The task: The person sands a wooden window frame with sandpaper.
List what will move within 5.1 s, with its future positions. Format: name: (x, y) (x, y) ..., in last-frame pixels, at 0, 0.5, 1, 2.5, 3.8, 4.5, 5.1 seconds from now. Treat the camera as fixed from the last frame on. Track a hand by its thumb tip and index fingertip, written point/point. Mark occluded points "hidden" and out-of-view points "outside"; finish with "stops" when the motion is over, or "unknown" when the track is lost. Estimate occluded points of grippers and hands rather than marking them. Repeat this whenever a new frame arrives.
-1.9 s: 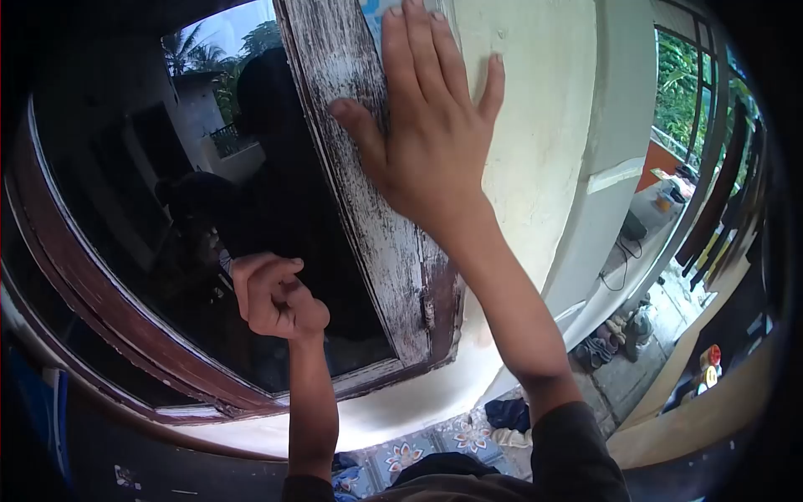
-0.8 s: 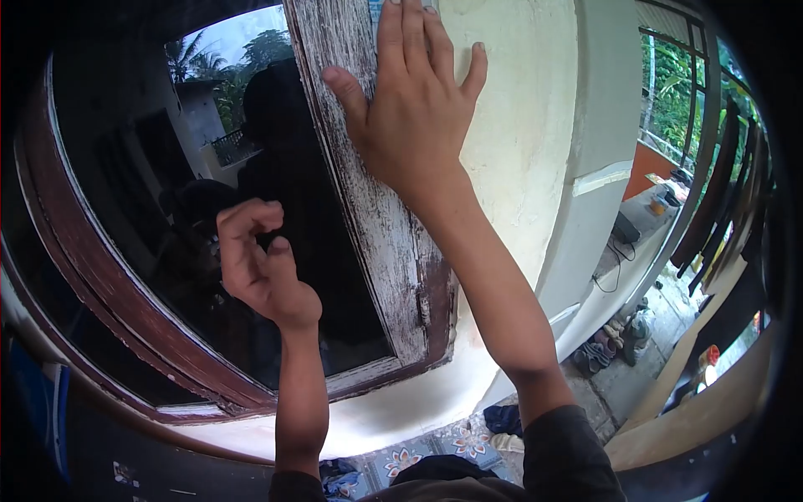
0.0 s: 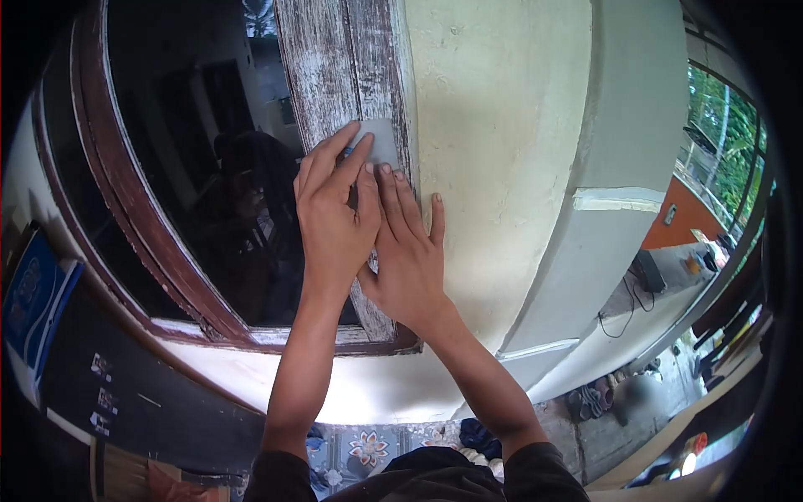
sandpaper piece with grey printed backing: (375, 153) (373, 18) hidden (383, 69) (381, 66) (371, 44) (393, 202)
left hand: (364, 175)/(368, 141) (389, 42)/(363, 0) (376, 93)/(354, 54) (379, 91)/(379, 52) (387, 92)/(377, 72) (343, 81)/(331, 48) (374, 212)/(371, 195)
right hand: (359, 245)/(381, 184) (498, 400)/(495, 396) (493, 394)/(493, 387) (466, 352)/(460, 341) (389, 62)/(387, 23) (379, 64)/(376, 47) (395, 204)/(391, 193)

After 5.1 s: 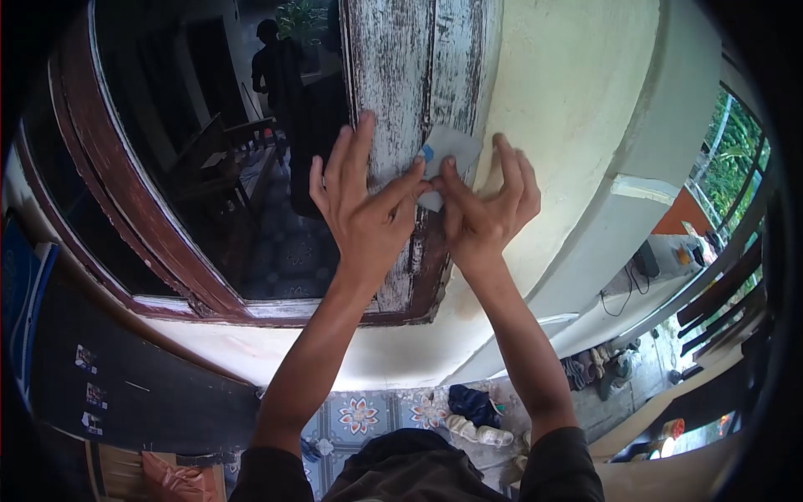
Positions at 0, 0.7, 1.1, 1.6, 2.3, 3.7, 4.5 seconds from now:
sandpaper piece with grey printed backing: (445, 163) (426, 100) (438, 22) outside hidden outside outside
left hand: (419, 172)/(422, 153) (385, 125)/(405, 92) (402, 53)/(430, 8) outside unknown
right hand: (446, 166)/(446, 153) (445, 106)/(423, 92) (426, 83)/(444, 14) outside unknown

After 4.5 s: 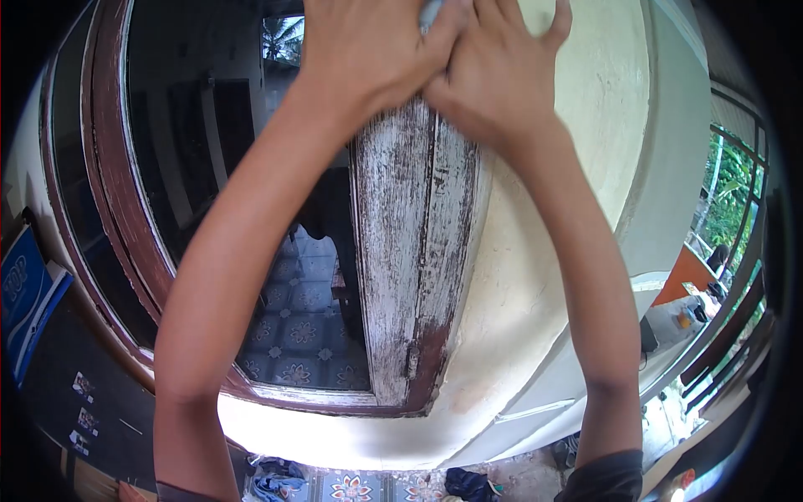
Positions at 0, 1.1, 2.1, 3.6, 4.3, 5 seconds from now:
sandpaper piece with grey printed backing: (430, 13) (452, 91) outside outside (449, 3) (413, 12)
left hand: (459, 12)/outside (452, 136)/(448, 67) (460, 9)/outside outside (495, 35)/outside (466, 61)/outside
right hand: (429, 42)/outside (438, 147)/(454, 76) (458, 18)/outside (440, 36)/outside (434, 58)/outside (403, 83)/outside

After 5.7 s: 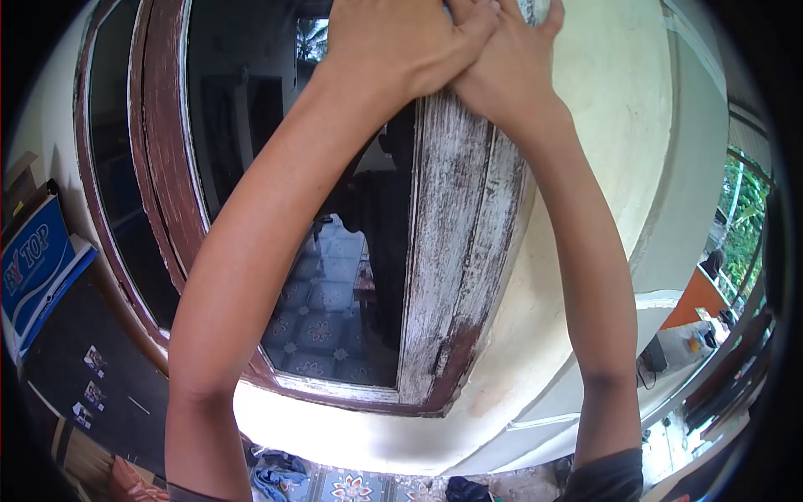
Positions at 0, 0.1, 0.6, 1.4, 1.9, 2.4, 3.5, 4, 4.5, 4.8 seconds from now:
sandpaper piece with grey printed backing: (457, 72) (453, 77) (445, 146) (432, 233) hidden hidden (463, 291) (459, 393) (437, 416) (473, 274)
left hand: (487, 11)/outside (483, 116)/(451, 38) (491, 106)/(456, 39) (460, 302)/(421, 235) (497, 100)/(441, 25) (522, 10)/outside (457, 338)/(451, 295) (428, 397)/(439, 403) (428, 417)/(426, 395) (434, 289)/(438, 294)
right hand: (438, 46)/outside (449, 107)/(453, 49) (464, 109)/(473, 49) (430, 273)/(431, 236) (453, 89)/(461, 36) (471, 9)/outside (460, 325)/(466, 288) (491, 405)/(483, 385) (452, 424)/(459, 394) (525, 300)/(498, 275)

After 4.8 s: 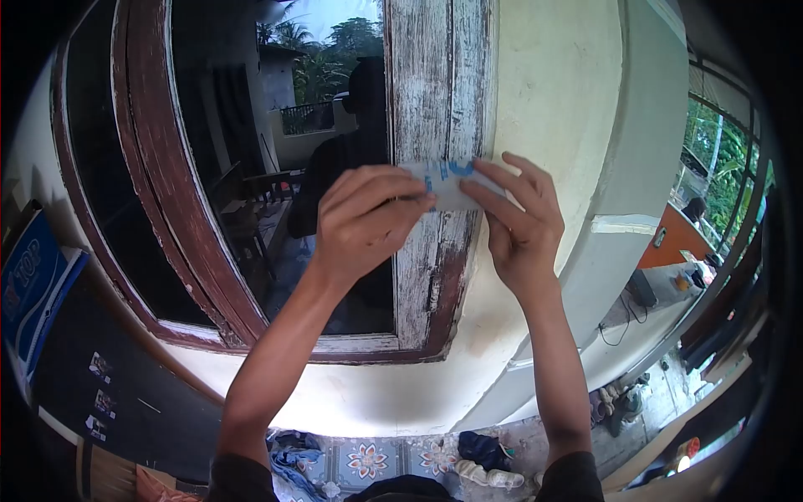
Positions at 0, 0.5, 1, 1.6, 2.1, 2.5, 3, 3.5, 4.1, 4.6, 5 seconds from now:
sandpaper piece with grey printed backing: (448, 184) (431, 127) (434, 128) (445, 151) (441, 49) (441, 96) (437, 126) (437, 73) (435, 14) outside (443, 102)
left hand: (416, 202)/(420, 203) (410, 153)/(422, 136) (422, 115)/(423, 102) (421, 153)/(425, 131) (409, 38)/(421, 25) (397, 80)/(417, 70) (392, 104)/(410, 92) outside (403, 1)/outside outside unknown
right hand: (499, 206)/(471, 182) (454, 154)/(448, 127) (445, 104)/(437, 90) (465, 145)/(465, 127) (458, 40)/(468, 39) (467, 93)/(469, 88) (466, 124)/(468, 123) outside (455, 6)/(471, 7) outside unknown

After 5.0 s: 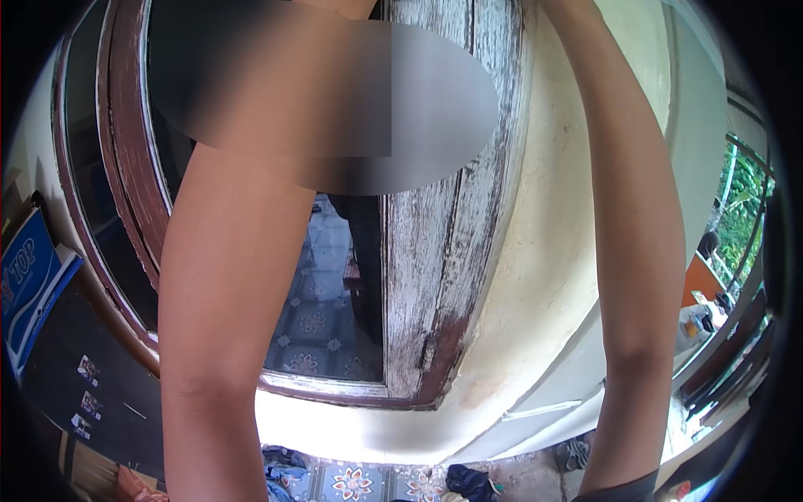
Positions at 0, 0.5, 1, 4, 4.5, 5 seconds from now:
sandpaper piece with grey printed backing: (454, 148) (431, 314) hidden hidden (445, 145) (430, 154)

